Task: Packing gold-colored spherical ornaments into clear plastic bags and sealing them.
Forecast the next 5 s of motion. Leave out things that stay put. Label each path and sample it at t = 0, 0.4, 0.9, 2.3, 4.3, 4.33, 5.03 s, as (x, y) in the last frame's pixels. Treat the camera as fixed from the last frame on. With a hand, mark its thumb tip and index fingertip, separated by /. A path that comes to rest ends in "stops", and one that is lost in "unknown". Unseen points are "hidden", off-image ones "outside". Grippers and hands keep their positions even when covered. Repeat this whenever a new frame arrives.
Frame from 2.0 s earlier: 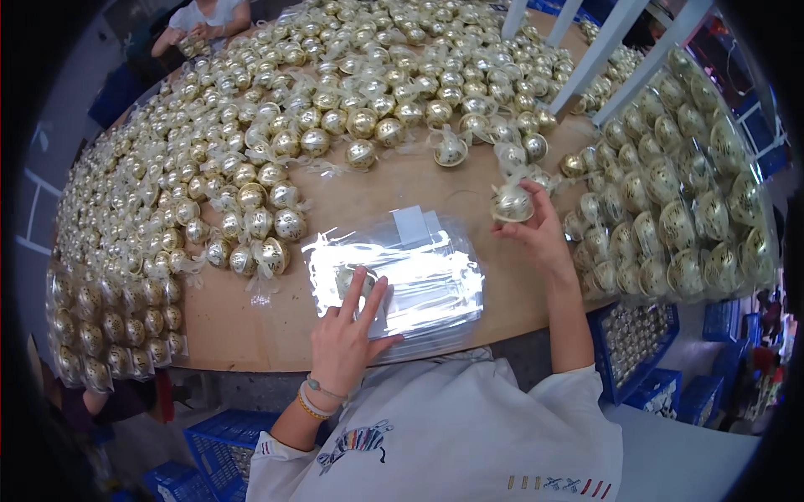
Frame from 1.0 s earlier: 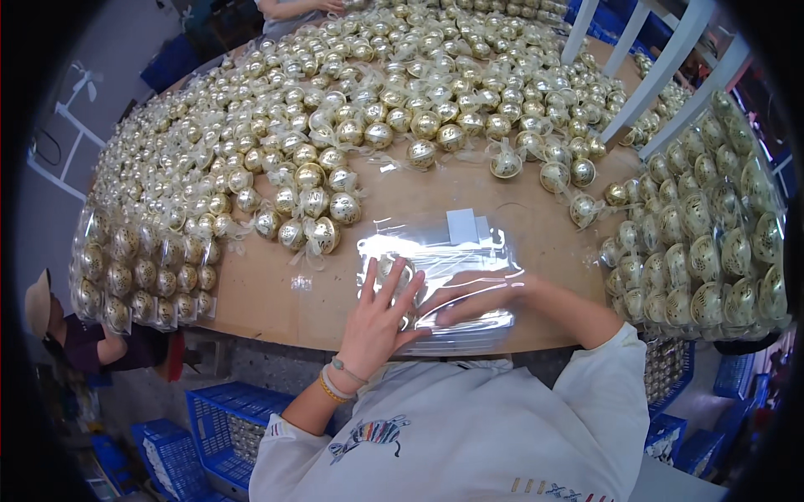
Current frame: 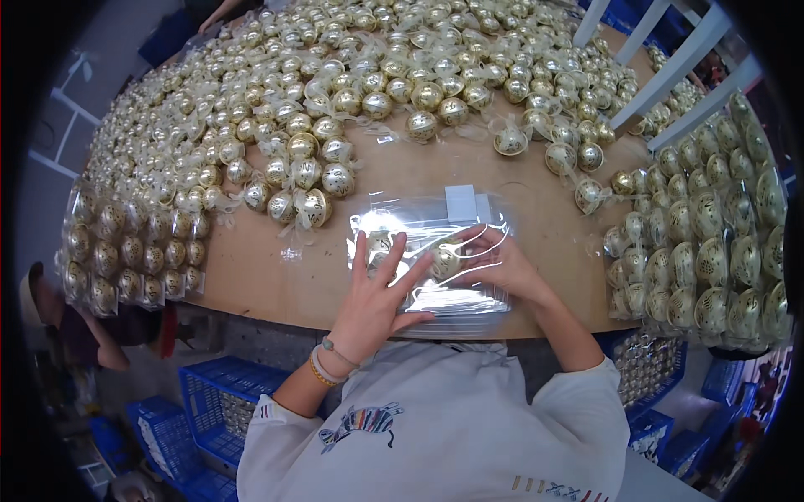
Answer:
clear plastic bag: (430, 264) (437, 263) (436, 262) (428, 263) (467, 271) (462, 276) (480, 262)
gold ball ornament: (445, 260) (422, 249) (418, 245) (418, 245) hidden hidden hidden
gold ball ornament: (509, 139) (509, 139) (509, 139) (532, 184) hidden hidden hidden
gold ball ornament: (536, 123) (536, 123) (534, 120) (419, 284) hidden hidden hidden
gold ball ornament: (560, 157) (560, 157) (560, 157) (560, 157) (490, 260) (487, 262) (493, 253)
left hand: (429, 320)/(430, 259) (424, 316)/(430, 258) (421, 310)/(427, 251) (430, 311)/(441, 261) (438, 255)/(403, 173) (443, 238)/(433, 164) (425, 286)/(395, 235)
right hand: (459, 278)/(454, 239) (438, 263)/(433, 243) (530, 137)/(538, 112) (515, 202)/(539, 173) (456, 291)/(487, 215) (456, 293)/(486, 218) (458, 291)/(519, 247)

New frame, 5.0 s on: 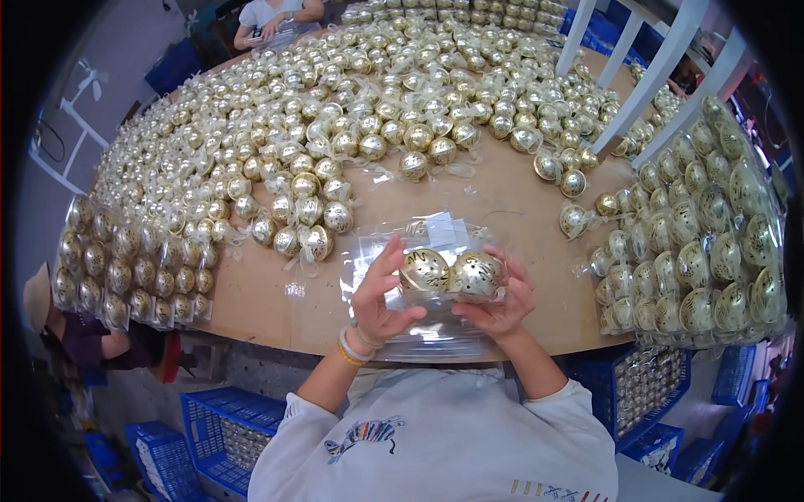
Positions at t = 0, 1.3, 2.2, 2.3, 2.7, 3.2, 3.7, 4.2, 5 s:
clear plastic bag: (452, 274) (441, 289) (558, 318) (559, 321) (556, 255) (578, 176) stops
gold ball ornament: (574, 221) (574, 221) (519, 149) (515, 145) (502, 131) (441, 137) hidden hidden hidden
gold ball ornament: (607, 203) (607, 203) (609, 208) (609, 208) (583, 161) (580, 161) hidden hidden hidden
left hand: (420, 309)/(393, 263) (433, 288)/(430, 273) (595, 225)/(610, 209) (601, 226)/(614, 216) (518, 166)/(524, 157) (451, 174)/(454, 157) (498, 211)/(512, 192) (475, 198)/(480, 168) (503, 193)/(517, 170)
right hand: (452, 316)/(505, 272) (463, 300)/(456, 281) (531, 350)/(568, 312) (529, 357)/(564, 321) (529, 290)/(546, 258) (540, 173)/(563, 149) (537, 169)/(543, 139) (576, 116)/(595, 114) (546, 79)/(552, 73)

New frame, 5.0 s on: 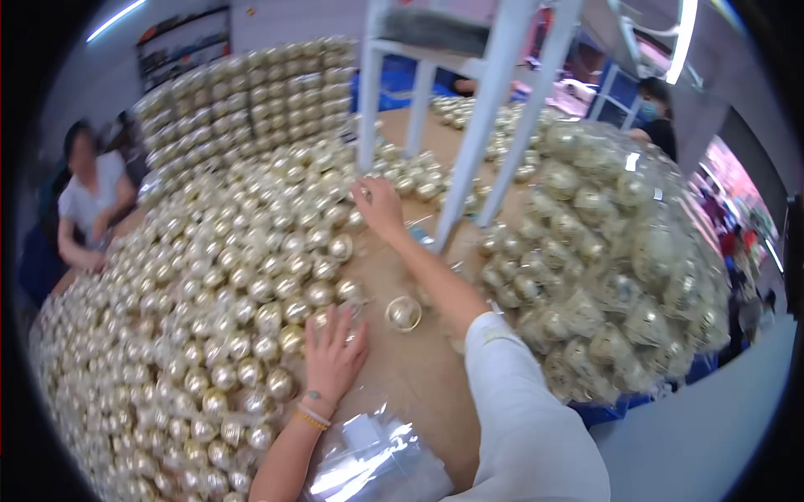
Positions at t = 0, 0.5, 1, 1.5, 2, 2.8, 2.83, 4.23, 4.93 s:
gold ball ornament: hidden hidden hidden hidden hidden hidden hidden (269, 490) outside
left hand: (358, 356)/(357, 328) (289, 336)/(274, 309) (426, 355)/(444, 347) (383, 331)/(385, 297) (318, 335)/(324, 315) (252, 335)/(237, 308) (239, 338)/(220, 307) (226, 473)/(190, 464) (357, 447)/(308, 422)
right hand: (335, 204)/(339, 189) (382, 189)/(406, 176) (370, 173)/(389, 167) (288, 230)/(305, 210) (357, 206)/(369, 191) (303, 228)/(309, 226) (310, 231)/(317, 232) unknown

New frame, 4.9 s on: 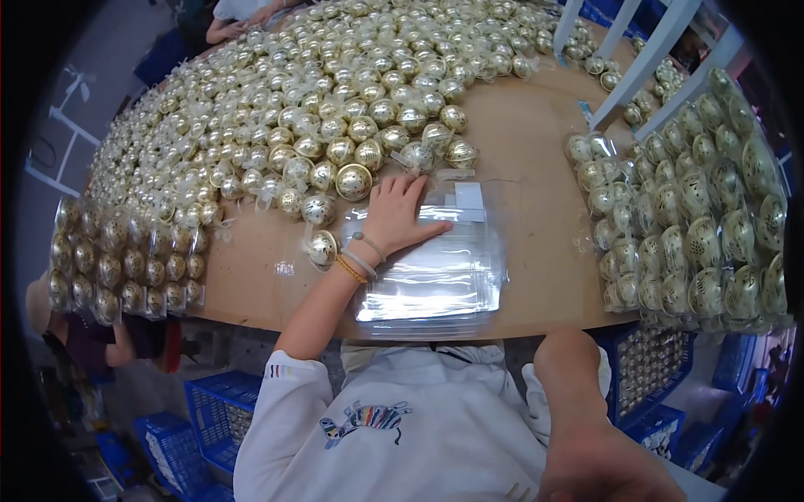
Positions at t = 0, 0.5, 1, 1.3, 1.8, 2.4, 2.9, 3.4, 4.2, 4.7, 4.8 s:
clear plastic bag: (430, 264) (430, 254) (425, 258) (429, 249) (443, 253) (425, 254) (414, 256) (440, 254) (396, 241) (395, 261) (411, 263)
small black label card: hidden hidden hidden hidden hidden (474, 255) (456, 277) hidden hidden hidden hidden
left hand: (448, 226)/(422, 182) (454, 220)/(428, 196) (478, 213)/(441, 223) (470, 195)/(439, 210) (488, 208)/(454, 214) (459, 243)/(445, 209) (449, 302)/(458, 261) (451, 292)/(470, 230) (326, 260)/(341, 230) (377, 238)/(368, 232) (399, 239)/(394, 231)
right hand: outside (501, 228)/(507, 214) (524, 229)/(530, 219) (516, 236)/(529, 216) (541, 240)/(534, 246) (450, 285)/(440, 253) (461, 271)/(463, 232) (510, 257)/(562, 200) (442, 250)/(456, 245) (415, 257)/(410, 242) (433, 259)/(427, 244)

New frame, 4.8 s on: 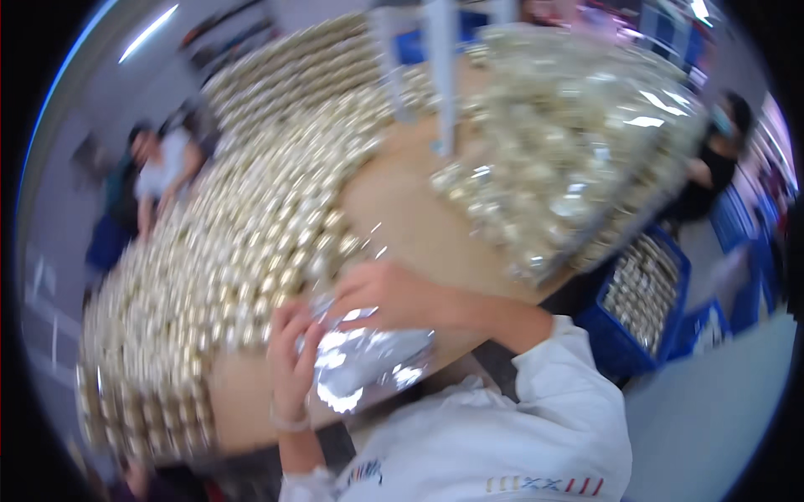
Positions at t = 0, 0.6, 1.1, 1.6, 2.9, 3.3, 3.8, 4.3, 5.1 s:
clear plastic bag: (358, 345) (328, 320) (342, 336) (364, 348) (369, 339) (365, 344) (363, 342) (357, 338) (364, 338)
gold ball ornament: (353, 247) (353, 247) (353, 247) (353, 247) (419, 261) (363, 337) (324, 347) stops
gold ball ornament: hidden hidden hidden hidden hidden hidden hidden (305, 266) (431, 253)
left hand: (319, 326)/(314, 322) (318, 322)/(302, 307) (344, 341)/(337, 338) (376, 377)/(364, 363) (367, 380)/(338, 338) (369, 389)/(352, 338) (368, 385)/(347, 339) (378, 382)/(354, 340) (371, 379)/(349, 339)
right hand: (345, 328)/(333, 319) (354, 324)/(342, 317) (372, 338)/(358, 327) (400, 371)/(374, 352) (430, 272)/(428, 243) (380, 338)/(369, 328) (352, 340)/(347, 328) (312, 281)/(301, 272) (432, 269)/(421, 231)

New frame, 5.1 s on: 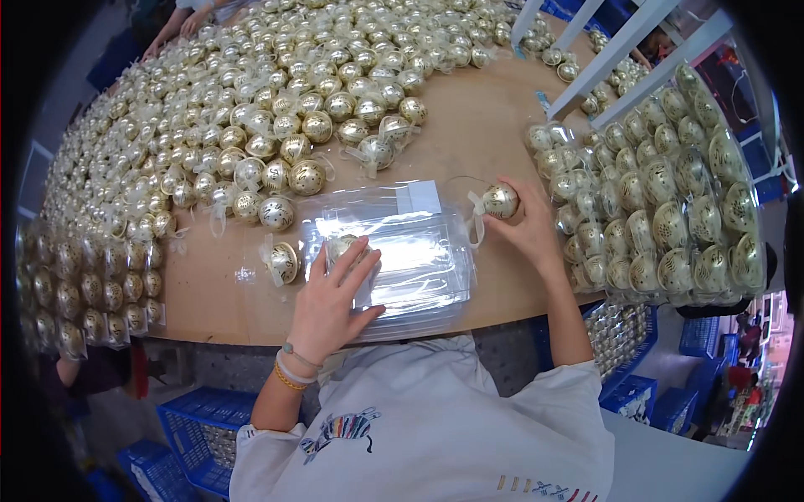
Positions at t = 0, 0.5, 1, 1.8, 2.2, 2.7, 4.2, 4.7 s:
gold ball ornament: (500, 201) (487, 227) (364, 297) hidden hidden hidden hidden hidden
gold ball ornament: hidden hidden hidden hidden hidden (311, 169) (490, 225) (392, 247)
left hand: (379, 310)/(377, 256) (381, 311)/(348, 231) (389, 327)/(384, 270) (400, 326)/(393, 270) (400, 322)/(396, 267) (405, 318)/(400, 266) (391, 323)/(388, 265) (397, 320)/(388, 257)
right hand: (492, 217)/(502, 173) (490, 245)/(496, 210) (388, 311)/(379, 294) (380, 108)/(391, 102) (304, 203)/(300, 189) (305, 162)/(303, 143) (480, 249)/(495, 208) (399, 269)/(390, 227)

